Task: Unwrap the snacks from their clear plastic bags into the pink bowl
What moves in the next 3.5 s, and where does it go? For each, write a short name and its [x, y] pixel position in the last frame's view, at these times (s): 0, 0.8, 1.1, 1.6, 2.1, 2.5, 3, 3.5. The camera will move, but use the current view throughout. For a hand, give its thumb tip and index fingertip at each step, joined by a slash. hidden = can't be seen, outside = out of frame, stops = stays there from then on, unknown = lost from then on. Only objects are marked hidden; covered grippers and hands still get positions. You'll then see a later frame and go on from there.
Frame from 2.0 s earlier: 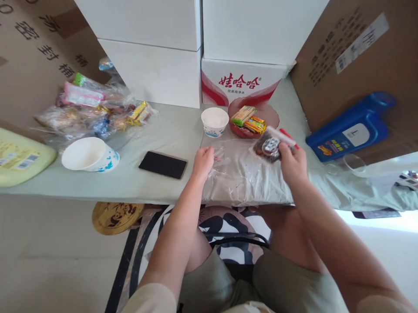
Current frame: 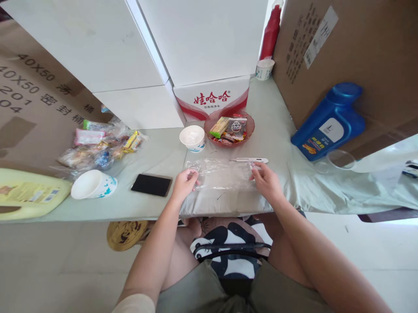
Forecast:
clear plastic bag: [223, 175] [223, 180] [229, 189] [221, 184] [226, 189] [225, 177] [226, 181] [230, 166]
left hand: [201, 172]/[198, 175] [199, 174]/[198, 164] [213, 179]/[211, 168] [218, 176]/[220, 174] [207, 172]/[209, 179] [214, 175]/[210, 162] [208, 172]/[209, 173] [212, 170]/[207, 166]
right hand: [251, 168]/[250, 167] [252, 198]/[243, 179] [232, 190]/[234, 170] [224, 180]/[224, 176] [240, 178]/[240, 180] [233, 175]/[242, 158] [238, 173]/[237, 174] [235, 172]/[240, 174]

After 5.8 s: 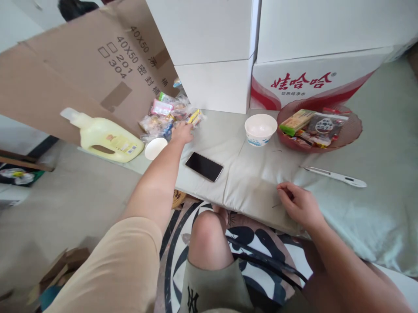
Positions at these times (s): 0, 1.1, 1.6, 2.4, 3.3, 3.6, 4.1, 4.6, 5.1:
clear plastic bag: [195, 119] [234, 135] [330, 194] [304, 190] [293, 178] [299, 178] [302, 190] [302, 172] [291, 159]
yellow snack bars: [194, 117] [238, 132] [334, 192] [301, 177] [292, 166] [299, 174] [302, 190] [301, 170] [290, 158]
left hand: [194, 136]/[194, 128] [223, 138]/[216, 135] [293, 168]/[298, 177] [306, 181]/[299, 170] [289, 159]/[292, 163] [301, 173]/[296, 165] [303, 184]/[300, 186] [291, 162]/[282, 154] [288, 162]/[272, 147]
right hand: [279, 191]/[276, 191] [284, 191]/[279, 192] [314, 182]/[302, 172] [309, 181]/[300, 175] [282, 190]/[281, 181] [290, 185]/[294, 180] [296, 192]/[302, 172] [296, 181]/[301, 171] [326, 174]/[326, 166]

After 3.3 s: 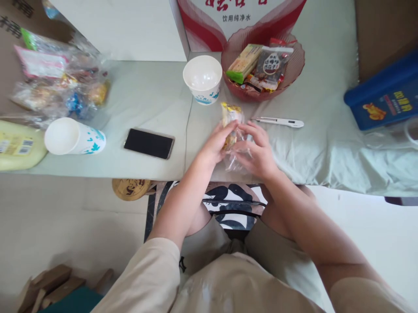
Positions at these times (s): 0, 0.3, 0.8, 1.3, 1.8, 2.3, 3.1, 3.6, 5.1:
clear plastic bag: [235, 139] [240, 137] [242, 149] [240, 129] [228, 114] [218, 116] [229, 117] [227, 135] [229, 158]
yellow snack bars: [231, 124] [238, 132] [240, 149] [237, 126] [225, 113] [217, 114] [224, 115] [225, 133] [229, 148]
white utility knife: [281, 122] [281, 122] [281, 122] [281, 122] [278, 121] [275, 125] [269, 124] [269, 129] [269, 129]
left hand: [236, 117]/[240, 121] [247, 130]/[244, 123] [248, 142]/[249, 144] [236, 120]/[230, 113] [235, 120]/[220, 106] [228, 120]/[210, 104] [238, 124]/[217, 105] [218, 119]/[203, 106] [223, 122]/[218, 132]
right hand: [233, 152]/[231, 144] [239, 145]/[243, 139] [243, 152]/[249, 128] [244, 140]/[249, 128] [270, 125]/[270, 117] [273, 134]/[276, 127] [270, 136]/[266, 118] [254, 144]/[248, 139] [236, 155]/[228, 133]

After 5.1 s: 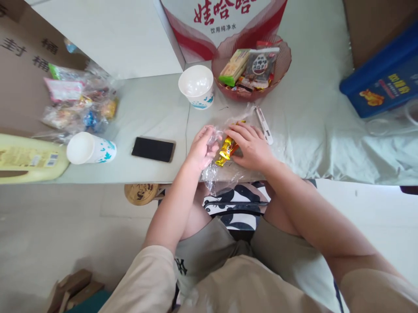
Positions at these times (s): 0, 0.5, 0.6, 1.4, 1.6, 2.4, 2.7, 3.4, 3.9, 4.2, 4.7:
clear plastic bag: [225, 156] [220, 148] [224, 153] [219, 144] [215, 147] [225, 147] [230, 156] [234, 169] [225, 139] [223, 140] [225, 153]
yellow snack bars: [228, 148] [226, 145] [226, 148] [241, 73] [248, 75] stops
left hand: [216, 122]/[213, 133] [195, 115]/[197, 129] [195, 116]/[196, 129] [184, 117]/[187, 125] [185, 116]/[188, 119] [188, 143]/[187, 147] [197, 140]/[197, 143] [215, 151]/[211, 129] [219, 139]/[221, 133] [204, 126]/[205, 130] [217, 142]/[211, 139]
right hand: [233, 153]/[223, 133] [229, 154]/[218, 144] [228, 152]/[216, 144] [230, 83]/[239, 57] [235, 170]/[227, 151] [266, 159]/[265, 161] [272, 153]/[276, 142] [237, 166]/[236, 152] [224, 138]/[226, 136] [235, 140]/[234, 142] [234, 144]/[238, 127]

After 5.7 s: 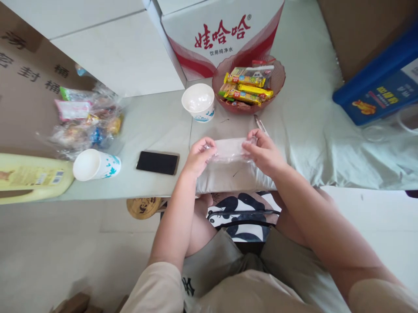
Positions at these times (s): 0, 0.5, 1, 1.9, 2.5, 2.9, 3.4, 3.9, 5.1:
clear plastic bag: [230, 150] [232, 140] [229, 144] [198, 102] [188, 103] [168, 105] [314, 101] [335, 107] hidden
white paper cup with blue pattern: [199, 103] [199, 103] [199, 103] [201, 102] [190, 107] [170, 109] [313, 97] [333, 107] hidden
left hand: [216, 146]/[213, 147] [237, 150]/[232, 136] [231, 149]/[224, 146] [202, 107]/[199, 110] [194, 119]/[191, 115] [171, 120]/[169, 116] [310, 126]/[311, 129] [267, 159]/[275, 159] [232, 167]/[241, 163]
right hand: [243, 142]/[248, 140] [235, 149]/[240, 151] [231, 145]/[236, 145] [246, 127]/[239, 119] [263, 118]/[257, 117] [236, 143]/[228, 138] [320, 112]/[341, 79] [326, 131]/[322, 120] [203, 110]/[214, 107]

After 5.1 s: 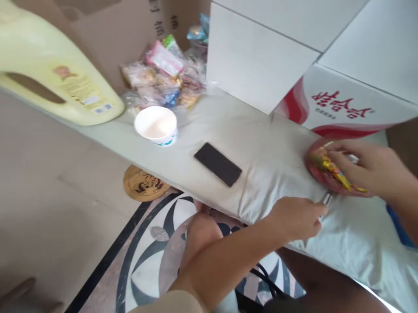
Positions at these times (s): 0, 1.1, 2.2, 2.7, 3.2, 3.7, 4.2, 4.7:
clear bag with golden cake: [188, 97] [212, 115] [238, 131] stops
clear bag of dark red snacks: hidden [242, 111] [286, 157] [355, 208] [298, 170] [311, 195] [325, 205] [327, 187]
left hand: [317, 219]/[320, 218] [277, 186]/[280, 188] [258, 160]/[261, 154] [330, 209]/[317, 194] [307, 163]/[305, 170] [310, 189]/[303, 177] [333, 208]/[319, 177] [336, 196]/[315, 171]
right hand: [328, 155]/[325, 156] [246, 117]/[242, 103] [280, 158]/[284, 139] [337, 209]/[361, 191] [336, 208]/[345, 186] [326, 216]/[317, 211] [329, 198]/[325, 188] [324, 200]/[325, 189]

